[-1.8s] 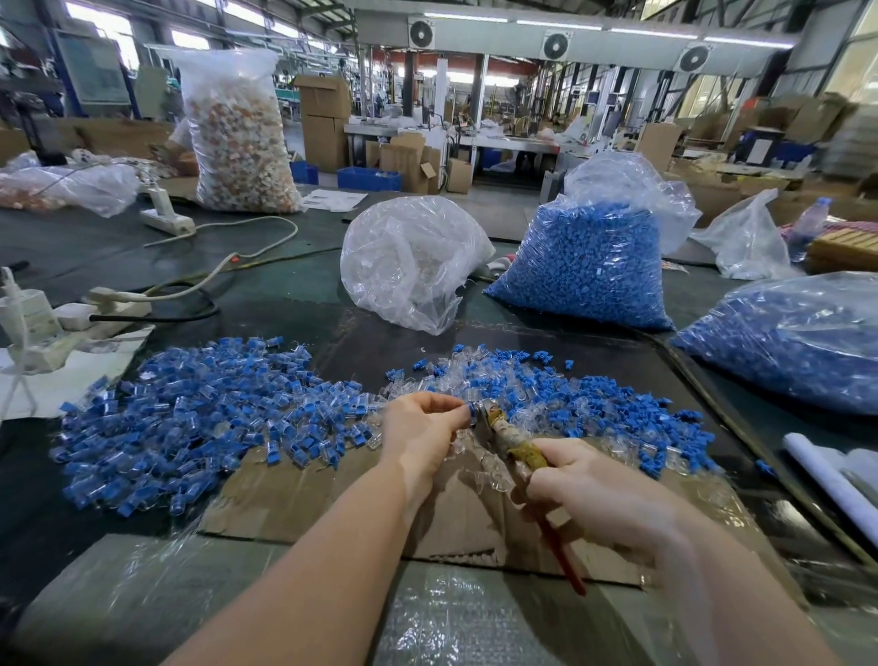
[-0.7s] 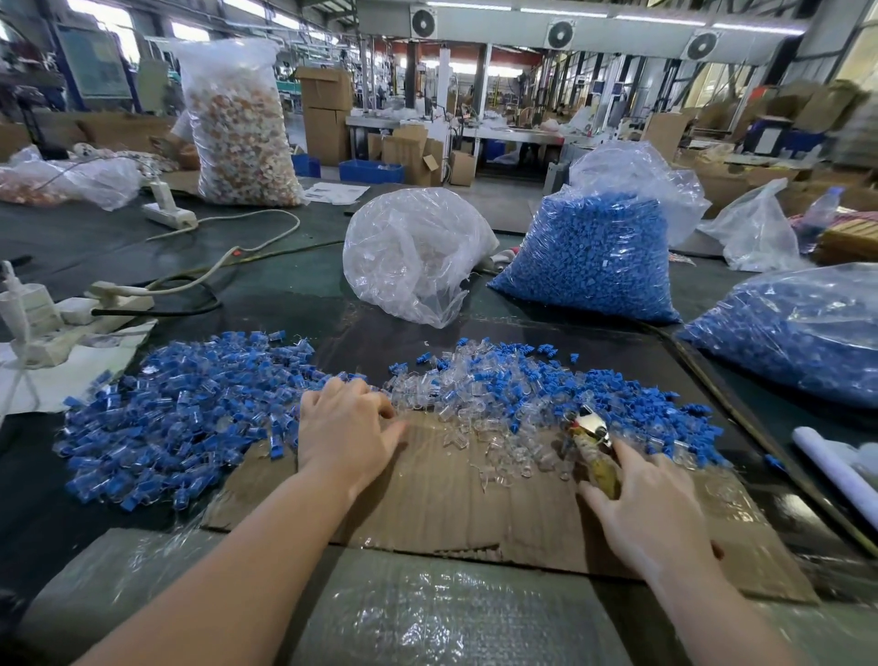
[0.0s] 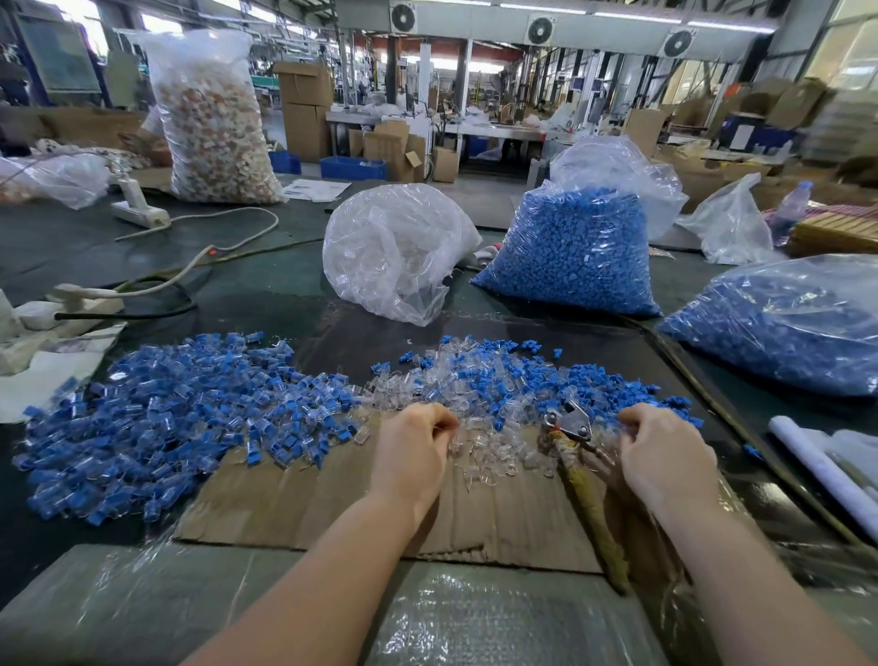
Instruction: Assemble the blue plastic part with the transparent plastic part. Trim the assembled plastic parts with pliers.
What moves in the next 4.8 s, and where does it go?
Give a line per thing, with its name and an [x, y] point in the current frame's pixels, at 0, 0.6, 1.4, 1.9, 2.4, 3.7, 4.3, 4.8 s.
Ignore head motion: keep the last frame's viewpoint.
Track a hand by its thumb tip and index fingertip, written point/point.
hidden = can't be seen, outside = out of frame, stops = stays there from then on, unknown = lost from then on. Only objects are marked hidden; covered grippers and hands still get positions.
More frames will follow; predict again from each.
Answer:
pliers with red and yellow handles: [583, 481] [583, 481] [583, 481] [583, 481] [583, 481] [528, 446] [499, 458] [499, 459]
small blue plastic part: hidden hidden [471, 439] [475, 442] [475, 446] [456, 415] stops
small transparent plastic part: hidden hidden [460, 435] [468, 440] [469, 444] [450, 415] stops
left hand: [449, 421]/[458, 414] [461, 433]/[463, 422] [461, 434]/[468, 425] [462, 440]/[472, 431] [462, 441]/[476, 434] [454, 421]/[456, 412] [445, 419]/[447, 409] [448, 421]/[448, 412]
right hand: [628, 422]/[617, 409] [600, 404]/[603, 406] [477, 441]/[482, 452] [470, 447]/[476, 452] [474, 455]/[470, 436] [512, 436]/[519, 468] [490, 464]/[498, 478] [489, 464]/[496, 478]

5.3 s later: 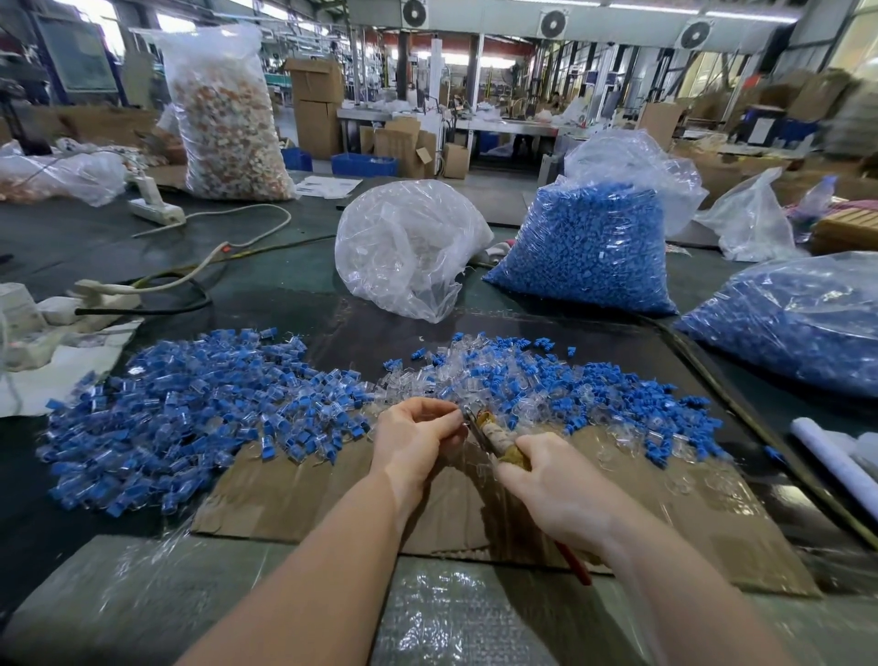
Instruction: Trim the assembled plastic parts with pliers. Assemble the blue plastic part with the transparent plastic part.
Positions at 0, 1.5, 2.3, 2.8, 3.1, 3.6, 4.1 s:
pliers with red and yellow handles: [516, 459] [605, 476] [612, 480] stops
small transparent plastic part: hidden hidden [481, 431] [490, 444] [493, 446] [485, 442] [485, 447]
left hand: [460, 418]/[460, 410] [493, 450]/[495, 448] [482, 434]/[487, 425] [486, 443]/[494, 433] stops
right hand: [489, 457]/[500, 475] [610, 430]/[617, 436] [558, 410]/[558, 420] [490, 448]/[499, 458] [495, 448]/[503, 460] [485, 450]/[492, 444] [490, 457]/[483, 437]

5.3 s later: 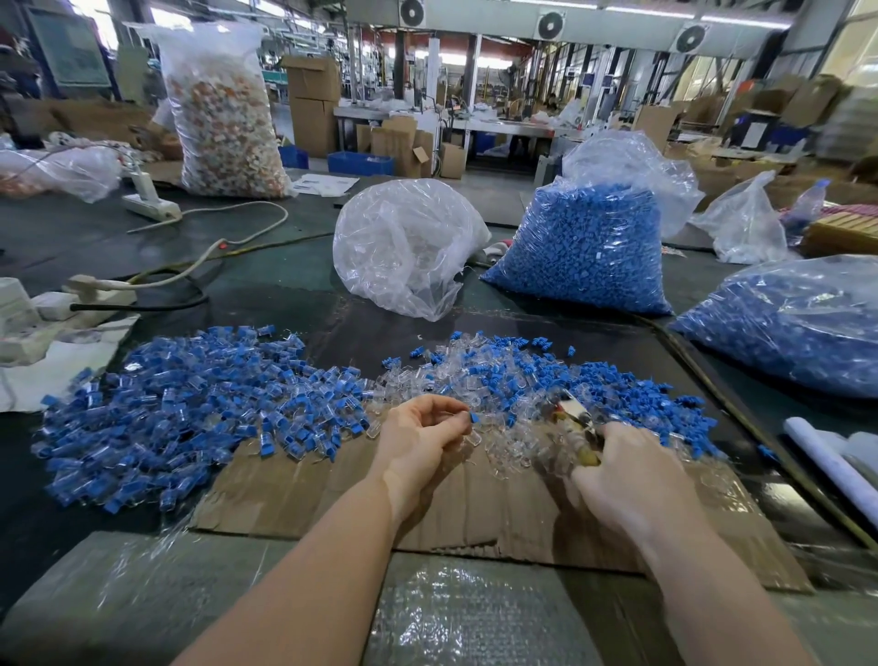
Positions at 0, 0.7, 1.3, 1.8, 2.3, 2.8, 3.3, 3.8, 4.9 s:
pliers with red and yellow handles: [590, 453] [505, 469] [507, 466] [595, 462] [598, 471] [593, 461] [592, 473] stops
left hand: [469, 420]/[470, 413] [464, 416]/[466, 412] [462, 419]/[462, 411] [374, 362]/[378, 349] [374, 387]/[374, 387] [393, 396]/[393, 399] [473, 412]/[470, 413] [487, 437]/[488, 416] [482, 436]/[493, 435]
right hand: [582, 465]/[594, 464] [497, 482]/[501, 474] [483, 466]/[496, 473] [555, 453]/[592, 452] [562, 464]/[610, 447] [564, 450]/[602, 450] [579, 388]/[565, 382] [567, 395]/[567, 390] [488, 445]/[490, 442]

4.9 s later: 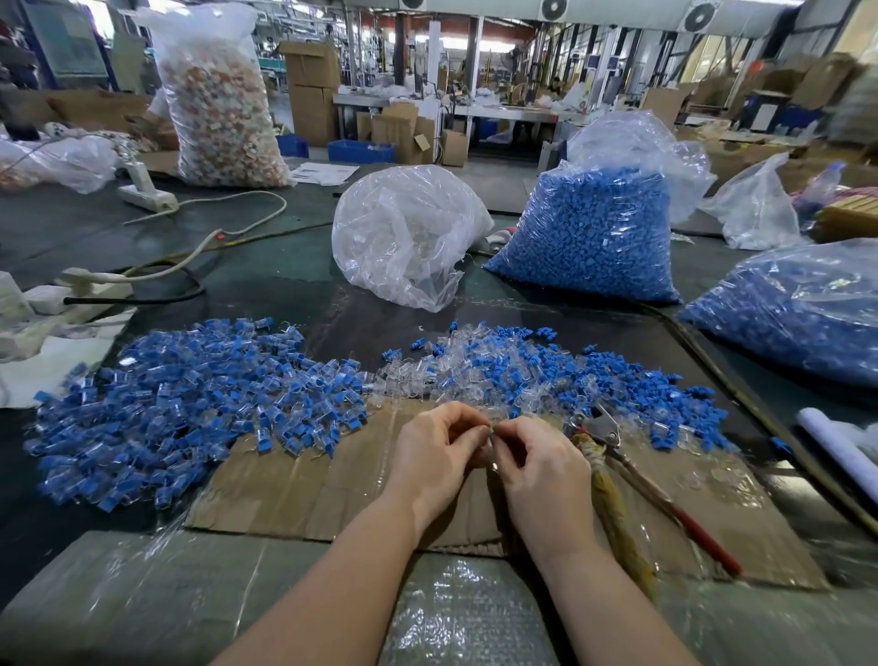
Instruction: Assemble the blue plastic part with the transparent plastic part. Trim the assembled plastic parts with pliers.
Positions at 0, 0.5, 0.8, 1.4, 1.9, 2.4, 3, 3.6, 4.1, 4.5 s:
pliers with red and yellow handles: [604, 481] [604, 481] [604, 481] [604, 481] [604, 481] [598, 454] [544, 440] [508, 454] stops
small blue plastic part: [491, 434] [489, 430] [487, 428] [487, 431] [489, 432] [483, 418] [470, 402] [465, 403] [464, 406] [468, 411]
small transparent plastic part: [488, 428] [484, 426] [483, 424] [483, 425] [484, 429] [477, 416] [464, 402] [460, 401] [459, 406] [464, 410]
left hand: [484, 429]/[495, 428] [477, 423]/[488, 419] [478, 423]/[487, 418] [478, 424]/[487, 417] [481, 428]/[490, 421] [476, 420]/[480, 413] [466, 406]/[466, 399] [458, 404]/[458, 397] [458, 407]/[460, 400] [462, 412]/[463, 405]
right hand: [490, 438]/[492, 435] [492, 440]/[484, 419] [487, 437]/[491, 439] [485, 438]/[489, 430] [488, 441]/[480, 418] [554, 442]/[596, 413] [522, 436]/[532, 456] [496, 467]/[495, 472] [499, 449]/[501, 464] [498, 451]/[497, 460]

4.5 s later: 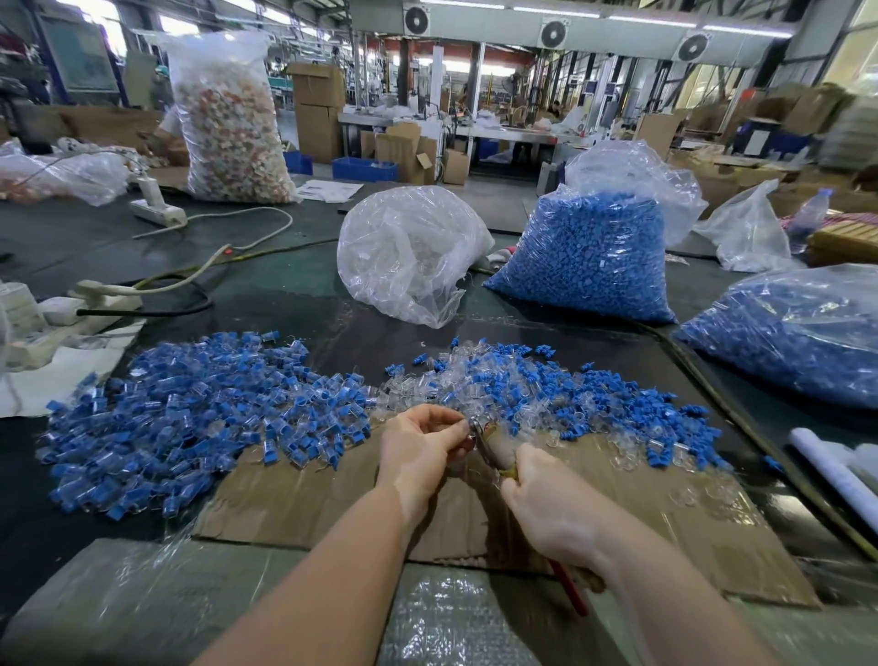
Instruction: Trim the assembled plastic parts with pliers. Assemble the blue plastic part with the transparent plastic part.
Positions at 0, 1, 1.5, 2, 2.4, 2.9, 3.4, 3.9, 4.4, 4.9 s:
pliers with red and yellow handles: [513, 474] [606, 480] [619, 485] stops
small blue plastic part: hidden hidden hidden hidden hidden [505, 448] [495, 445] [488, 439] [489, 450] [485, 449]
small transparent plastic part: hidden hidden hidden hidden hidden hidden hidden [466, 429] [482, 447] [479, 445]
left hand: [464, 428]/[466, 421] [391, 387]/[397, 376] [462, 421]/[464, 408] [488, 439]/[486, 419] [469, 427]/[474, 418] [464, 434]/[470, 407] [473, 439]/[485, 420] [463, 428]/[477, 422] [479, 450]/[484, 444] [474, 445]/[486, 437]
right hand: [500, 466]/[498, 475] [571, 476]/[617, 454] [530, 410]/[514, 406] [511, 415]/[497, 411] [508, 403]/[502, 397] [515, 443]/[504, 436] [506, 447]/[501, 443] [499, 444]/[502, 454] [486, 460]/[503, 474] [485, 455]/[483, 442]

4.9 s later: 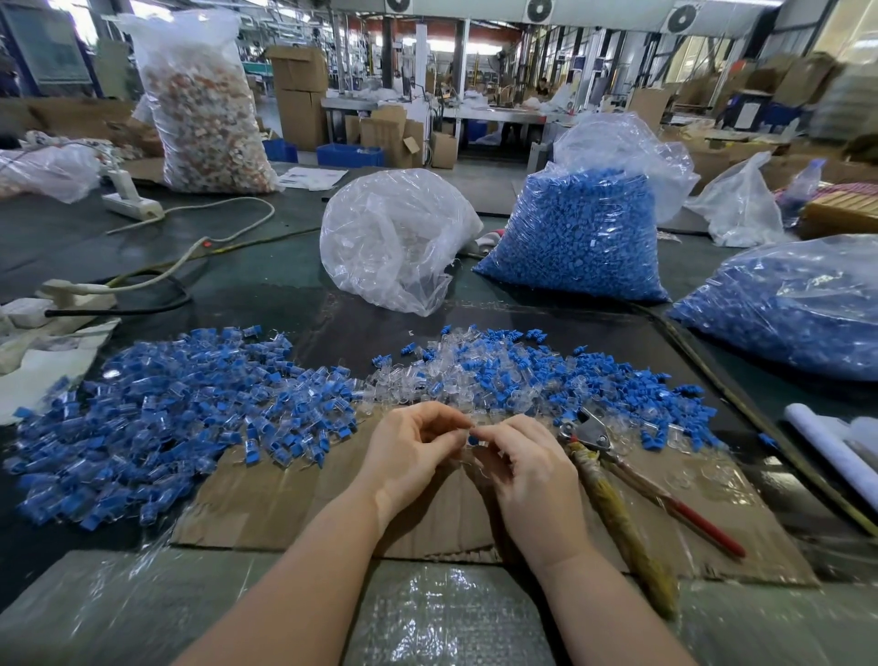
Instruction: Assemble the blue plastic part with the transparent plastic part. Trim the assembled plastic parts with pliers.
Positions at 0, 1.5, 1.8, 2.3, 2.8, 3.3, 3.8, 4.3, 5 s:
pliers with red and yellow handles: [602, 489] [606, 478] [566, 442] [515, 460] [507, 461] [507, 458] [550, 444] [588, 471] [591, 481]
small blue plastic part: [473, 439] [476, 421] [476, 414] [463, 411] [456, 410] [459, 413] hidden hidden hidden
small transparent plastic part: [468, 435] [470, 420] [470, 413] [457, 410] [452, 410] [453, 412] hidden hidden hidden
left hand: [463, 436]/[474, 428] [471, 425]/[471, 419] [470, 417]/[470, 411] [457, 413]/[460, 409] [451, 413]/[453, 407] [453, 411]/[454, 407] [393, 378]/[400, 375] [358, 382]/[361, 372] [394, 390]/[399, 382]
right hand: [474, 445]/[471, 433] [587, 477]/[628, 463] [544, 433]/[563, 463] [500, 473]/[516, 478] [500, 471]/[503, 476] [490, 454]/[488, 453] [513, 446]/[533, 445] [545, 466]/[587, 436] [608, 405]/[591, 395]

